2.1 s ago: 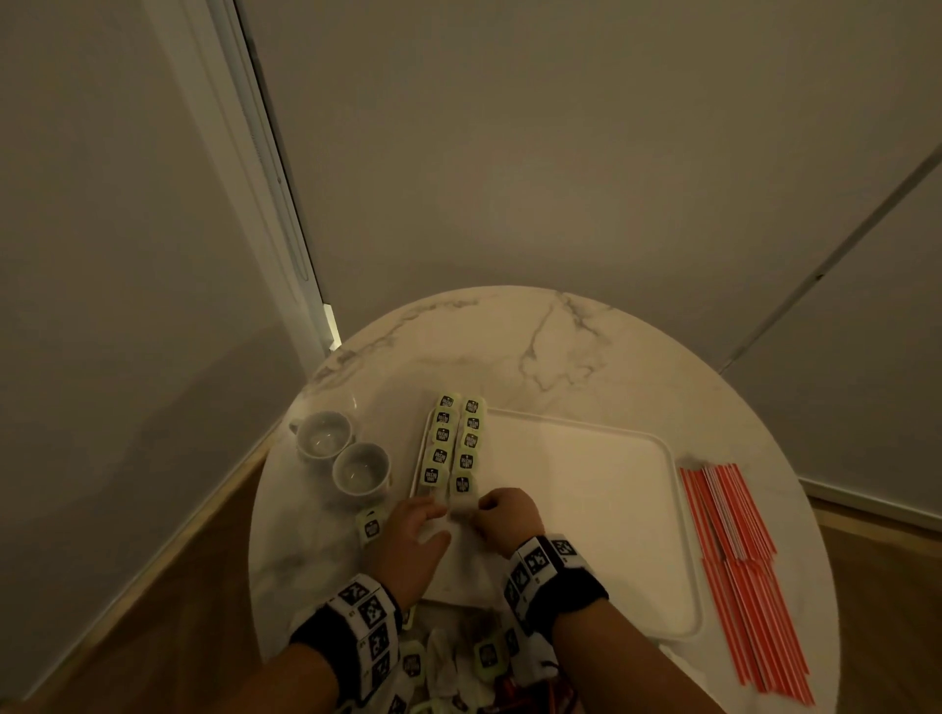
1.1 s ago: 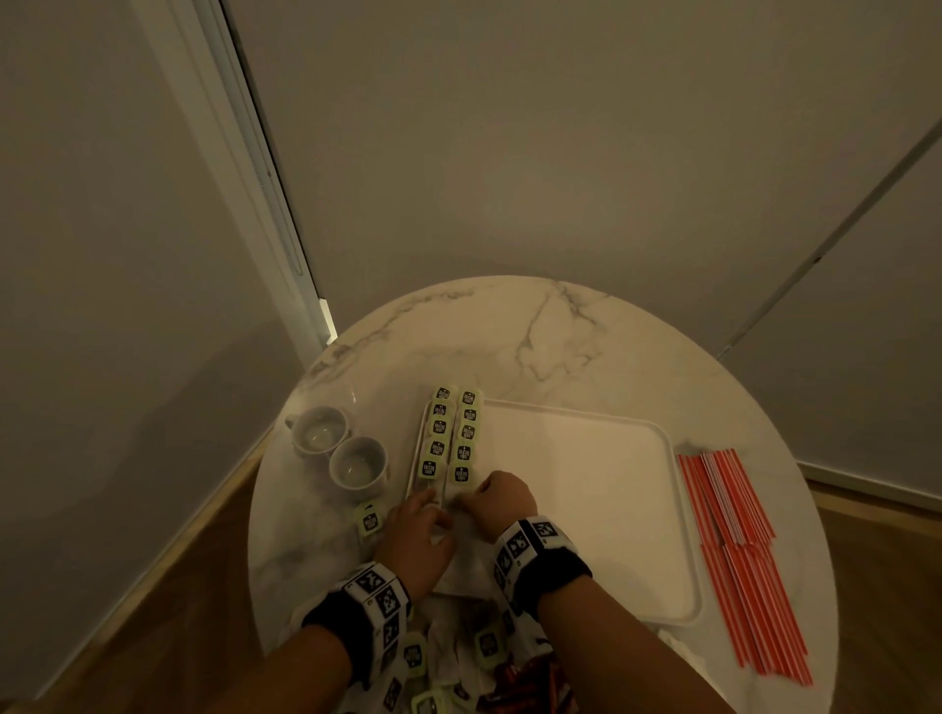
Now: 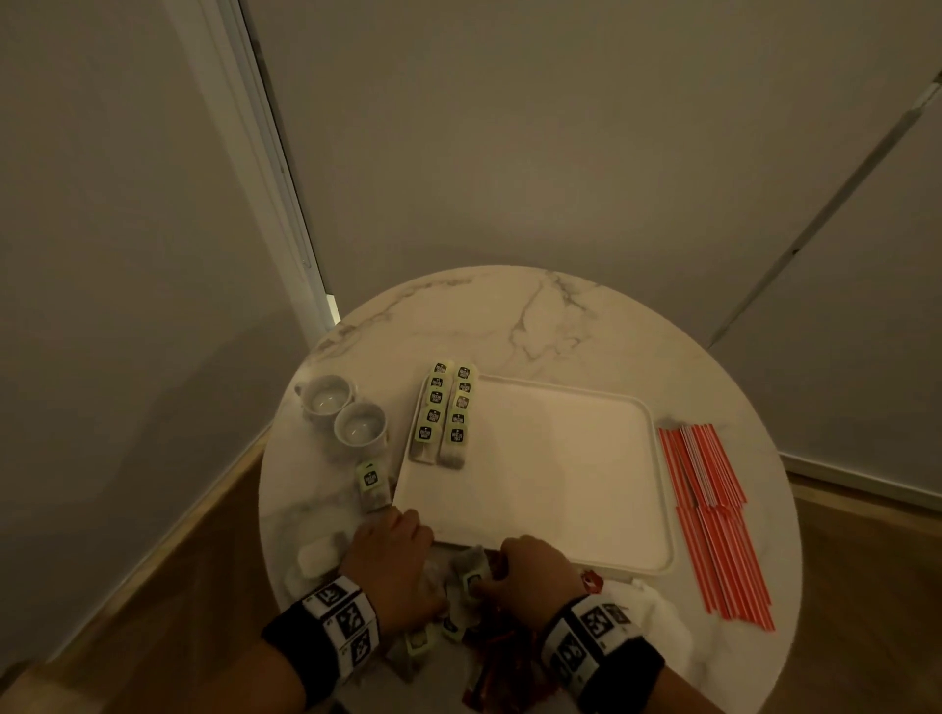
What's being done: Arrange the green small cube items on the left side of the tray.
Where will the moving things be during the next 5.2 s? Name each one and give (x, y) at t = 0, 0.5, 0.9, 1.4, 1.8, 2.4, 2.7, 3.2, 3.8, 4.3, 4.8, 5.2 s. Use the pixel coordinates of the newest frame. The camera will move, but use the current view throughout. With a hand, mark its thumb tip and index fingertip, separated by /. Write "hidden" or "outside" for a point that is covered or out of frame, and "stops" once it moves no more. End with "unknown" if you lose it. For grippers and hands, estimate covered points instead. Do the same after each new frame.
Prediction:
green-tagged tea bag: (473, 576) (469, 575) (487, 521) (469, 415) (473, 403) (485, 391) (494, 388) (492, 382) stops
green-tagged tea bag: hidden hidden hidden hidden hidden hidden hidden hidden (427, 403) (459, 380) (484, 384) (498, 411)
left hand: (450, 593)/(429, 542) (451, 554)/(437, 559) (416, 479)/(429, 476) (471, 428)/(482, 433) (456, 394)/(457, 394) (450, 390)/(451, 384) (444, 415)/(456, 415) (441, 425)/(455, 419) (431, 383)/(449, 348) (445, 365)/(454, 368) (472, 403)/(473, 395) (487, 408)/(487, 407)
right hand: (472, 579)/(499, 575) (481, 570)/(487, 590) (502, 501)/(489, 497) (479, 438)/(486, 434) (485, 421)/(482, 411) (496, 408)/(491, 403) (497, 403)/(496, 407) (497, 394)/(501, 408) (469, 371)/(468, 385) (467, 396)/(465, 401) (497, 392)/(495, 400) (491, 426)/(487, 415)

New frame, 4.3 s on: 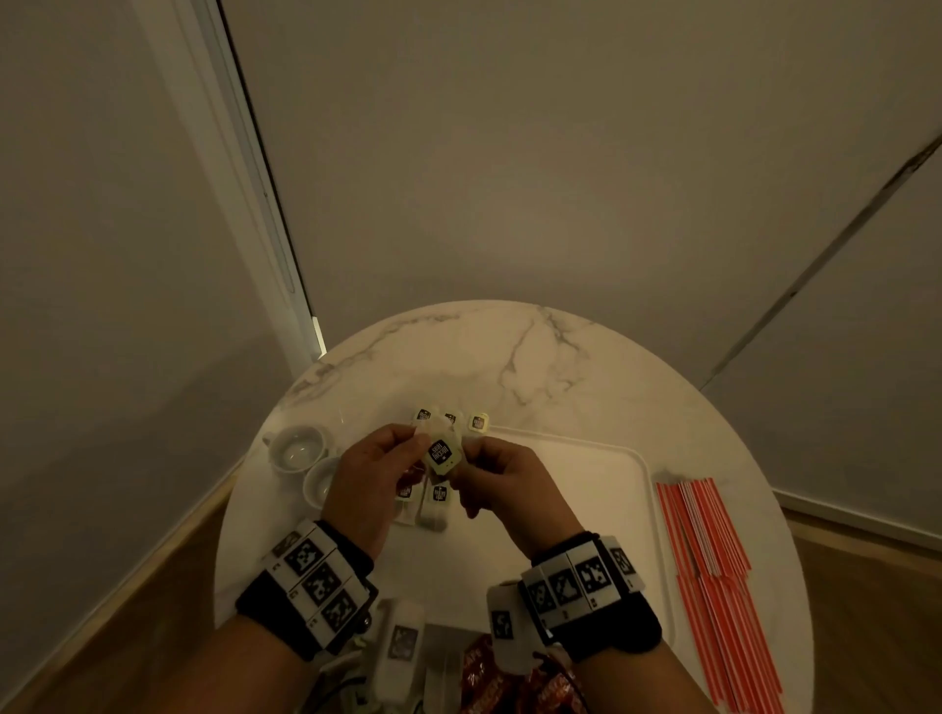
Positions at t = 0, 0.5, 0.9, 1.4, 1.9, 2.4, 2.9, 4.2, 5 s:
green-tagged tea bag: (440, 449) (467, 456) (481, 497) (505, 519) (571, 494) (531, 563) (533, 528) (516, 557) (543, 572)
left hand: (424, 434)/(434, 435) (453, 479)/(454, 468) (468, 499)/(469, 495) (438, 483)/(447, 497) (479, 541)/(478, 543) (424, 465)/(417, 476) (530, 642)/(520, 598) (489, 507)/(522, 487) (533, 546)/(545, 541)
right hand: (448, 467)/(446, 470) (482, 465)/(479, 473) (474, 511)/(469, 495) (520, 515)/(486, 510) (585, 466)/(564, 494) (524, 541)/(516, 541) (529, 491)/(507, 498) (532, 526)/(505, 550) (559, 529)/(522, 537)

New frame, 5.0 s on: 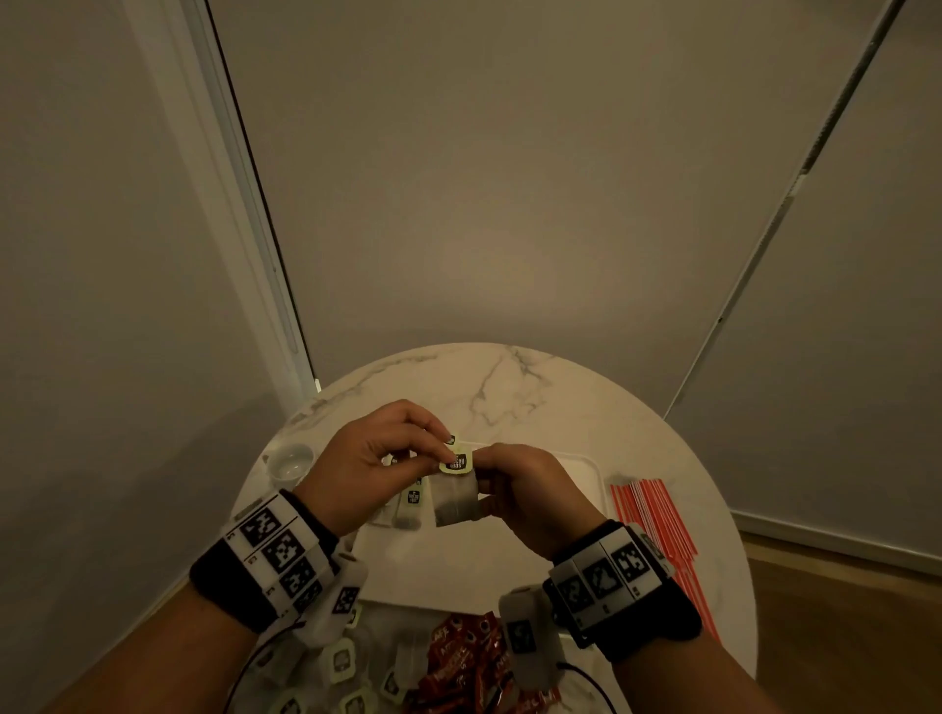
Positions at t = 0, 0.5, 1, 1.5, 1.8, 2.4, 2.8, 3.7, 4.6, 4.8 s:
green-tagged tea bag: (456, 486) (462, 470) (467, 466) (474, 474) (469, 473) (470, 475) (458, 476) (444, 492) (447, 462) (446, 461)
left hand: (443, 458)/(454, 459) (443, 459)/(452, 462) (456, 453)/(465, 446) (465, 466)/(477, 455) (453, 455)/(464, 454) (448, 466)/(464, 456) (449, 471)/(468, 470) (445, 504)/(449, 509) (390, 520)/(401, 511) (371, 513)/(383, 507)
right hand: (471, 459)/(446, 470) (465, 450)/(457, 466) (480, 446)/(469, 442) (496, 423)/(475, 413) (491, 434)/(469, 427) (480, 434)/(460, 434) (481, 455)/(467, 446) (454, 476)/(456, 479) (457, 450)/(462, 450) (445, 474)/(457, 464)

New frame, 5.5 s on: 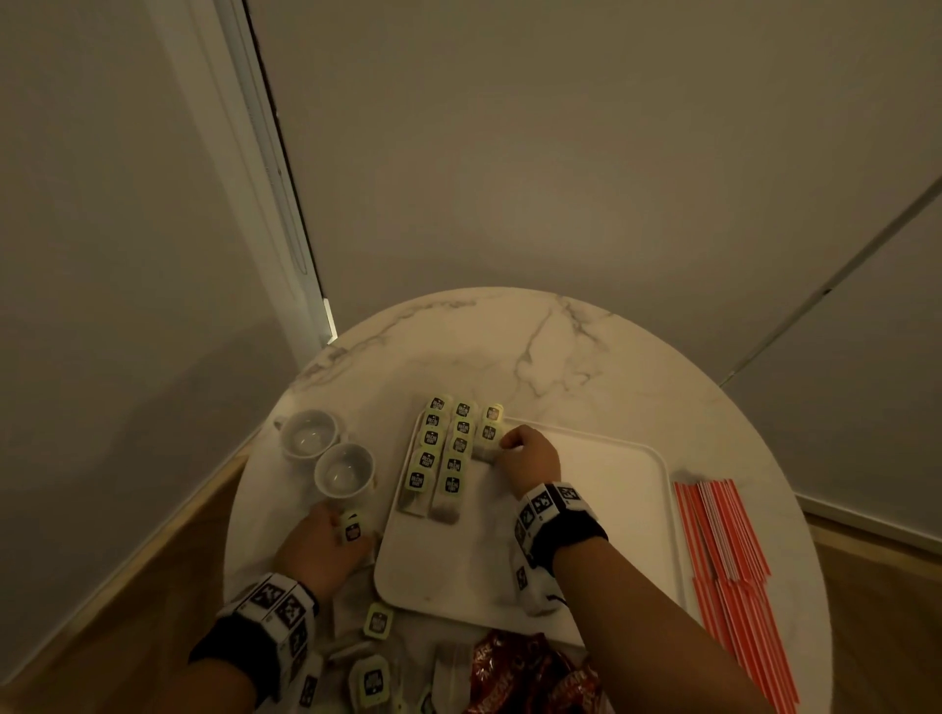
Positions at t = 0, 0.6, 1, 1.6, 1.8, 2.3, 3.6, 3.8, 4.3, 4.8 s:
green-tagged tea bag: (352, 531) (356, 537) (406, 512) (469, 495) (495, 470) (484, 458) stops
green-tagged tea bag: hidden (358, 519) (358, 519) (358, 519) (358, 518) (357, 516) (428, 524) (449, 503) (465, 513) (488, 491)
left hand: (370, 541)/(346, 521) (358, 561)/(354, 547) (416, 528)/(419, 511) (449, 505)/(456, 514) (396, 517)/(398, 538) (366, 525)/(338, 514) (426, 535)/(417, 508) (444, 513)/(436, 485) (443, 494)/(449, 484) (409, 547)/(421, 540)
right hand: (507, 455)/(501, 447) (439, 510)/(445, 508) (414, 508)/(417, 507) (472, 515)/(475, 512) (496, 489)/(508, 480) (483, 474)/(498, 467) (443, 532)/(448, 522) (450, 526)/(455, 506) (471, 530)/(475, 519) (491, 505)/(504, 501)

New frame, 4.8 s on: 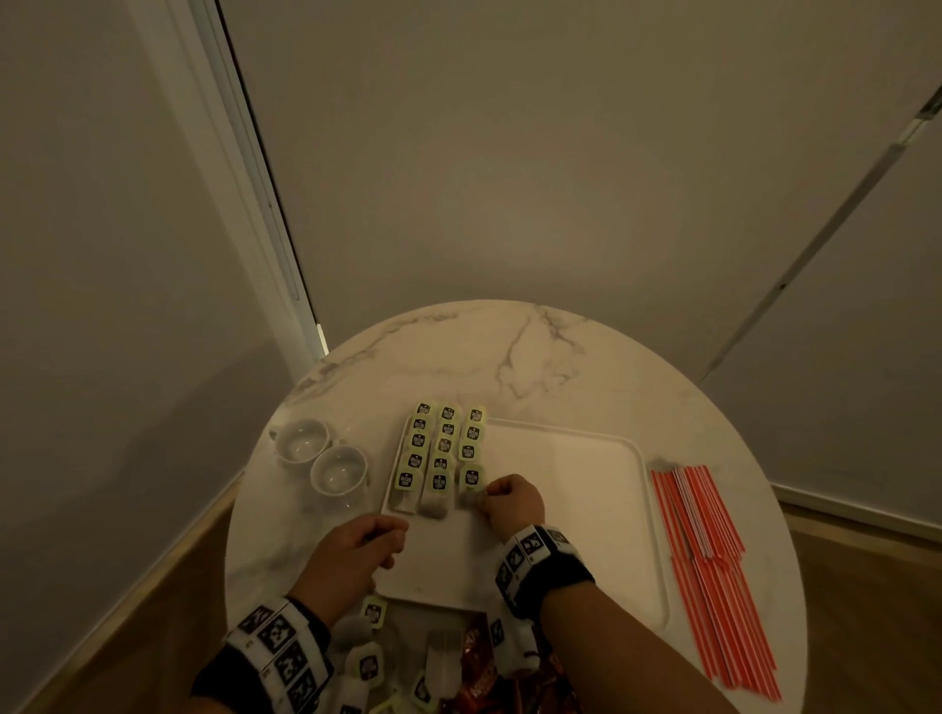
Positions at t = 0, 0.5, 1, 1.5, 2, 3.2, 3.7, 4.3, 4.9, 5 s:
green-tagged tea bag: (437, 670) (437, 670) (437, 670) hidden hidden (471, 518) (476, 502) (473, 503) (481, 489) (481, 489)
left hand: (397, 535)/(408, 529) (395, 533)/(406, 527) (420, 569)/(422, 562) (462, 689)/(468, 617) (461, 613)/(459, 604) (456, 494)/(460, 499) (458, 479)/(464, 488) (454, 482)/(460, 492) (484, 515)/(456, 496) (486, 505)/(467, 502)
right hand: (477, 499)/(488, 494) (479, 492)/(485, 488) (490, 495)/(486, 489) (476, 583)/(471, 577) (491, 605)/(479, 586) (472, 540)/(473, 528) (481, 510)/(488, 514) (493, 499)/(493, 500) stops

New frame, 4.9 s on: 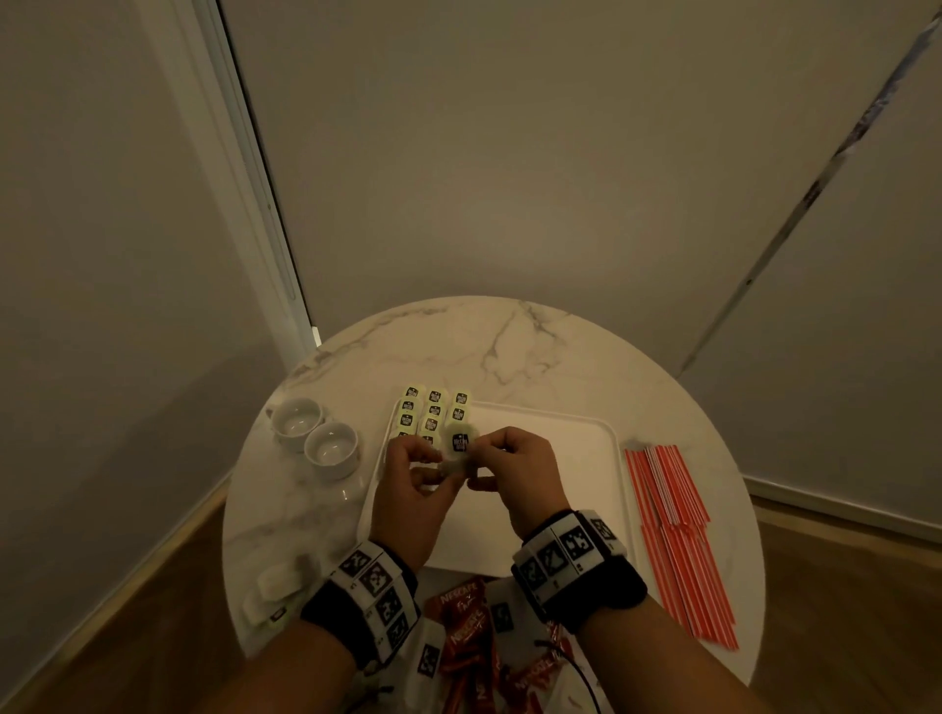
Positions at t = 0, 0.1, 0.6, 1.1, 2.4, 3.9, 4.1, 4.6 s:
green-tagged tea bag: (459, 446) (459, 445) (459, 449) (458, 447) (452, 468) hidden hidden hidden
left hand: (463, 471)/(437, 453) (464, 462)/(447, 458) (461, 465)/(450, 466) (454, 466)/(441, 440) (396, 493)/(402, 486) (394, 501)/(408, 493) (401, 491)/(409, 490) (394, 490)/(406, 493)
right hand: (473, 452)/(475, 455) (472, 453)/(473, 455) (472, 459)/(470, 460) (471, 451)/(474, 454) (450, 489)/(464, 483) (409, 444)/(401, 435) (407, 439)/(409, 435) (389, 447)/(397, 450)

